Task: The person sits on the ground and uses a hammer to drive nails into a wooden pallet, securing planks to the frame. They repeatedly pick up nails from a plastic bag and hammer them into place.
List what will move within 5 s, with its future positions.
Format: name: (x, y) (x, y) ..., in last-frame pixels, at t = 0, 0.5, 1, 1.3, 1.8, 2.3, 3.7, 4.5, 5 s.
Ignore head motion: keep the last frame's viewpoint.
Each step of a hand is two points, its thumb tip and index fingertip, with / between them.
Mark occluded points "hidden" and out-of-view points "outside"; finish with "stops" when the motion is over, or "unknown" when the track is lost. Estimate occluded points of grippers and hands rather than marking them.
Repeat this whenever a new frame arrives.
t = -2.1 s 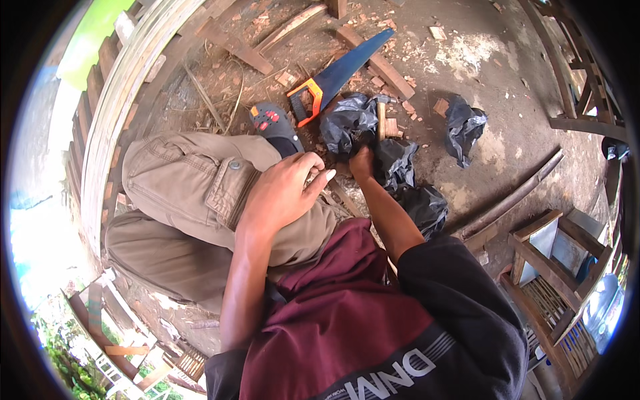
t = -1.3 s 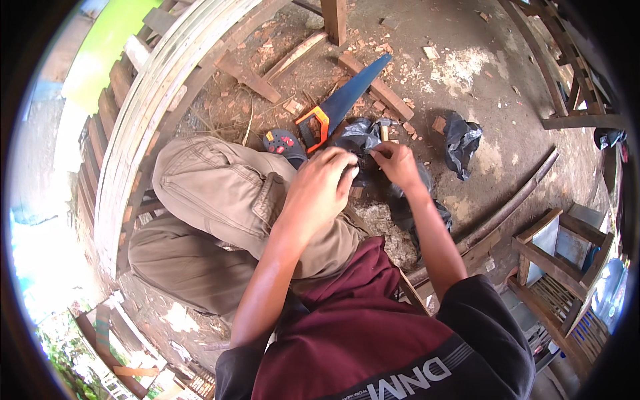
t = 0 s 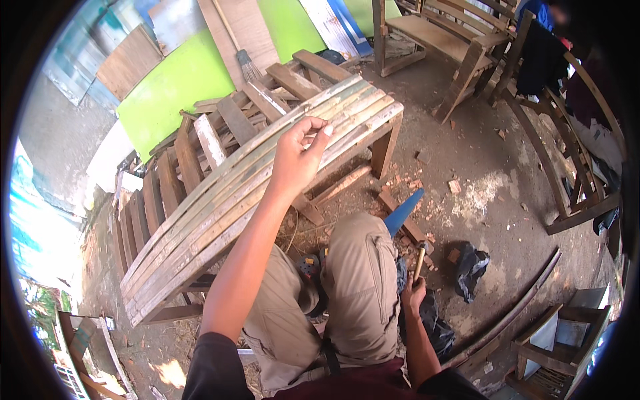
claw hammer with wooden handle: (419, 266) (437, 159) (392, 86) (392, 85) (385, 78) (376, 91) (370, 77) (366, 78) (364, 56)
small metal nail: (329, 123) hidden hidden hidden hidden (344, 91) (356, 82) (354, 82) hidden
left hand: (329, 129)/(331, 131) (329, 108)/(325, 104) (334, 109)/(326, 98) (336, 111)/(328, 98) (332, 111)/(326, 102) (346, 93)/(343, 93) (352, 84)/(353, 80) (351, 84)/(352, 80) (336, 91)/(331, 81)
right hand: (411, 276)/(413, 280) (436, 167)/(425, 180) (395, 85)/(392, 97) (393, 88)/(391, 97) (385, 82)/(388, 94) (380, 106)/(392, 106) (371, 90)/(381, 96) (371, 91)/(381, 96) (362, 73)/(371, 80)

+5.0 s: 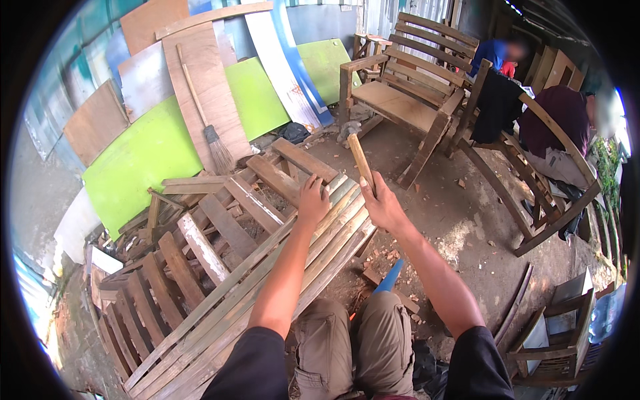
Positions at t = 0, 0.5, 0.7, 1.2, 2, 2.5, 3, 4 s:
claw hammer with wooden handle: (361, 161) (363, 160) (368, 179) (365, 174) (363, 176) (371, 152) (362, 186) (372, 168)
left hand: (326, 188)/(319, 176) (334, 201)/(319, 189) (329, 197)/(323, 190) (330, 197)/(322, 190) (332, 197)/(326, 191) stops
right hand: (362, 182)/(367, 185) (367, 175)/(370, 192) (372, 197)/(373, 208) (368, 192)/(371, 200) (371, 191)/(376, 201) (376, 168)/(378, 183) (365, 199)/(373, 220) (377, 187)/(380, 199)

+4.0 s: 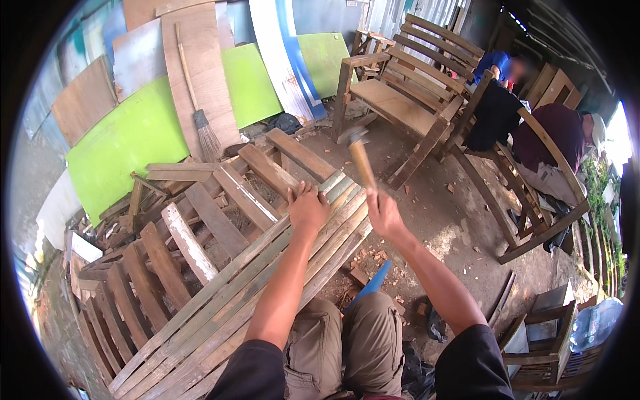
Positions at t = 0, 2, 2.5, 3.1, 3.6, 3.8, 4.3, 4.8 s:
claw hammer with wooden handle: (363, 167) (392, 332) (384, 338) (379, 337) (380, 332) (385, 333) (423, 331) (309, 331)
small metal nail: hidden hidden hidden hidden hidden hidden (399, 341) (301, 370)
left hand: (321, 194)/(313, 187) (378, 329)/(358, 302) (368, 360)/(360, 348) (360, 360)/(352, 349) (366, 355)/(358, 344) (358, 347)/(353, 340) (383, 355)/(389, 345) (288, 387)/(297, 376)
right hand: (369, 188)/(370, 200) (391, 344)/(389, 347) (369, 354)/(372, 350) (364, 355)/(364, 348) (373, 346)/(377, 344) (377, 345)/(381, 342) (399, 343)/(400, 344) (303, 375)/(304, 373)

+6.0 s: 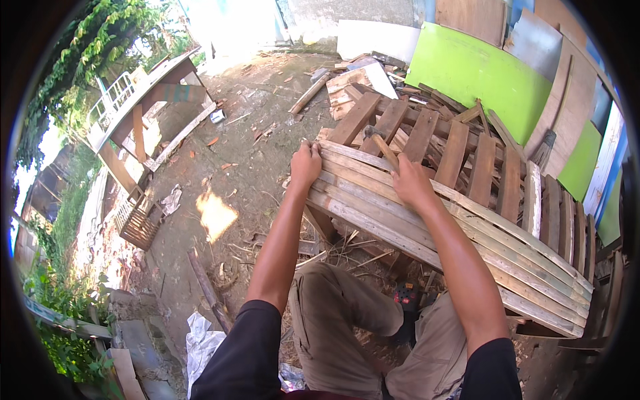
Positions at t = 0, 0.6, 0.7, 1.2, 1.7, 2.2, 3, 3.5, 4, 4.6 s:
claw hammer with wooden handle: (387, 152) (375, 150) (374, 154) (380, 148) (380, 148) (382, 147) (334, 133) (337, 138) (345, 121) (339, 132)
left hand: (315, 144)/(313, 147) (302, 136)/(305, 138) (310, 138)/(311, 143) (320, 139)/(321, 141) (322, 133)/(318, 133) (326, 137)/(322, 135) (328, 139)/(325, 136) (330, 141)/(327, 138) (325, 137)/(321, 143) (323, 141)/(316, 150)
right hand: (394, 173)/(402, 168) (384, 171)/(390, 162) (383, 174)/(389, 165) (385, 169)/(393, 161) (385, 170)/(390, 155) (386, 168)/(393, 158) (333, 143)/(346, 150) (336, 150)/(349, 156) (344, 133)/(349, 142) (340, 137)/(349, 146)

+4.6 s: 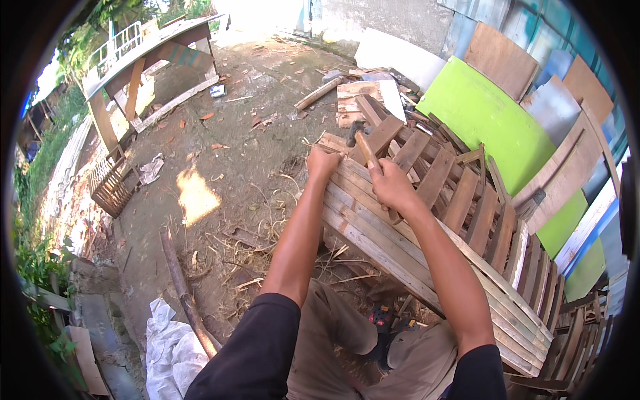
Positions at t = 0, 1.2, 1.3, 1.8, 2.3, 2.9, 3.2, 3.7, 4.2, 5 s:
claw hammer with wooden handle: (368, 154) (386, 136) (373, 157) (379, 152) (383, 159) (401, 118) (383, 132) (381, 146) (390, 129) (380, 148)
right hand: (370, 160)/(374, 170) (384, 153)/(381, 169) (379, 164)/(378, 181) (383, 162)/(383, 177) (390, 160)/(385, 179) (401, 130)/(394, 138) (391, 143)/(388, 161) (386, 157)/(388, 179) (395, 143)/(388, 165) (389, 157)/(386, 182)

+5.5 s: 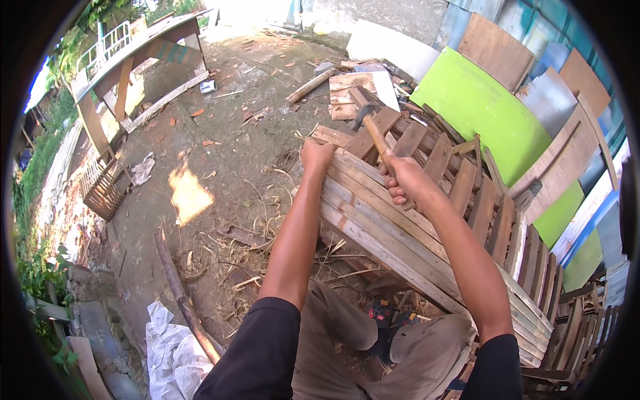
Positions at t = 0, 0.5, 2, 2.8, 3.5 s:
claw hammer with wooden handle: (379, 142) (367, 154) (443, 202) (478, 384) outside
left hand: (329, 144)/(324, 147) (315, 135)/(317, 144) (340, 137)/(335, 143) (474, 396)/(475, 391) outside
right hand: (389, 148)/(387, 172) (372, 164)/(376, 194) (443, 223)/(430, 246) (462, 390)/(456, 391) outside

